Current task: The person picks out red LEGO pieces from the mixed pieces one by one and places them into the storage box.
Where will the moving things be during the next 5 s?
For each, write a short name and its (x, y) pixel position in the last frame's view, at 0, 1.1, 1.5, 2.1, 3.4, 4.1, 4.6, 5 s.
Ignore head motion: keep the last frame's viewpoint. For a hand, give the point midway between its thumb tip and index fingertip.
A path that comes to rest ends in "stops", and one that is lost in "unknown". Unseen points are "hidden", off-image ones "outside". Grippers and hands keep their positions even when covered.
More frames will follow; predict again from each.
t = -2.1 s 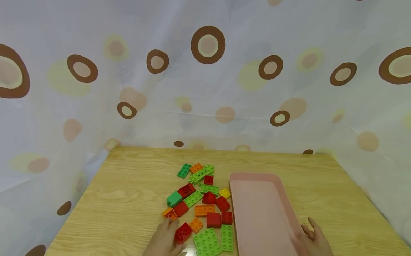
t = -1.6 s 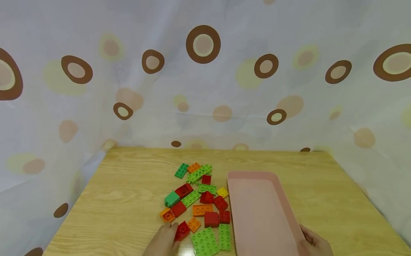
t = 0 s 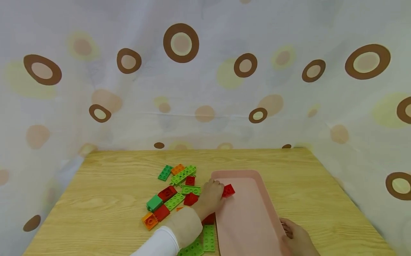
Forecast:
tall red LEGO block: (197, 222) (197, 222) (197, 222) (200, 219) (231, 217) (228, 218) (225, 214) (225, 214)
left hand: (227, 191) (217, 204) (209, 219) (210, 216) (237, 215) (236, 215) (213, 195) (201, 197)

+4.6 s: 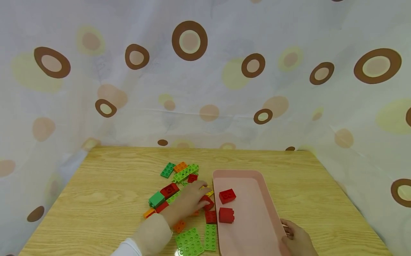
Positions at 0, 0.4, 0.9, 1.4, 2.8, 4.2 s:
red sloped LEGO block: (193, 198) (193, 198) (195, 199) (194, 198) (231, 214) (233, 237)
left hand: (215, 195) (203, 196) (201, 195) (201, 195) (235, 211) (237, 234)

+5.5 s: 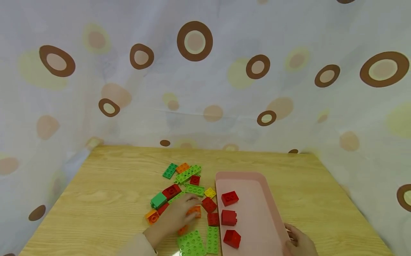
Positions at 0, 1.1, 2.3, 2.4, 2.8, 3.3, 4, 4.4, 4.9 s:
long curved red LEGO brick: (171, 191) (174, 191) (179, 189) (180, 189) (184, 190) (191, 189) (207, 190) (217, 193) (229, 198)
left hand: (206, 204) (183, 189) (187, 187) (187, 187) (191, 188) (198, 188) (213, 190) (223, 192) (235, 198)

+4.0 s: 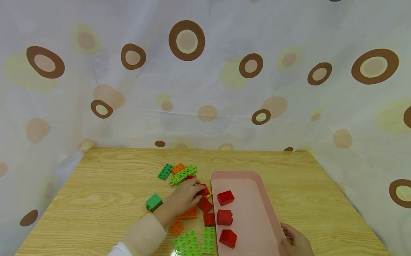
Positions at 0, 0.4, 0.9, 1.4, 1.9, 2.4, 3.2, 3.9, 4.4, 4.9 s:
long curved red LEGO brick: (202, 191) (212, 193) (224, 198) (242, 208) (255, 223) (259, 240) (259, 245) (253, 243) stops
left hand: (209, 190) (218, 192) (230, 198) (247, 208) (259, 224) (264, 240) (262, 245) (262, 227) (235, 197) (221, 189)

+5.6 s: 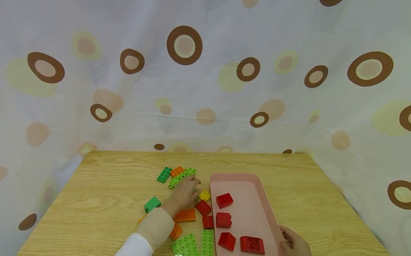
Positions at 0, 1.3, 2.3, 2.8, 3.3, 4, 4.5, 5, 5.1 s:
small square red LEGO brick: hidden hidden (193, 179) (201, 176) (216, 185) (241, 203) (252, 217) hidden hidden
left hand: (205, 184) (201, 180) (201, 177) (209, 176) (223, 182) (247, 201) (258, 215) (258, 222) (257, 222)

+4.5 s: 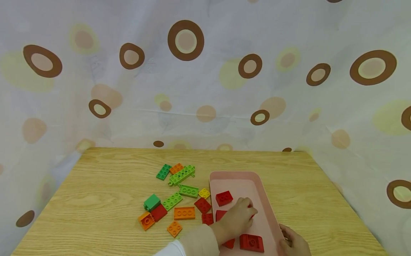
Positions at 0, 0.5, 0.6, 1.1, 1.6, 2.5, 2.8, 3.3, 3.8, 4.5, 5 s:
small square red LEGO brick: (252, 215) hidden hidden hidden (245, 222) stops
red rectangular LEGO brick: (203, 206) (203, 206) (203, 206) (203, 206) (203, 206) (203, 206) (203, 206) (205, 207) (206, 206) (204, 199) (210, 193)
left hand: (257, 213) (257, 220) (257, 220) (255, 222) (255, 211) (219, 196) (211, 199) (212, 203) (211, 204) (211, 196) (218, 190)

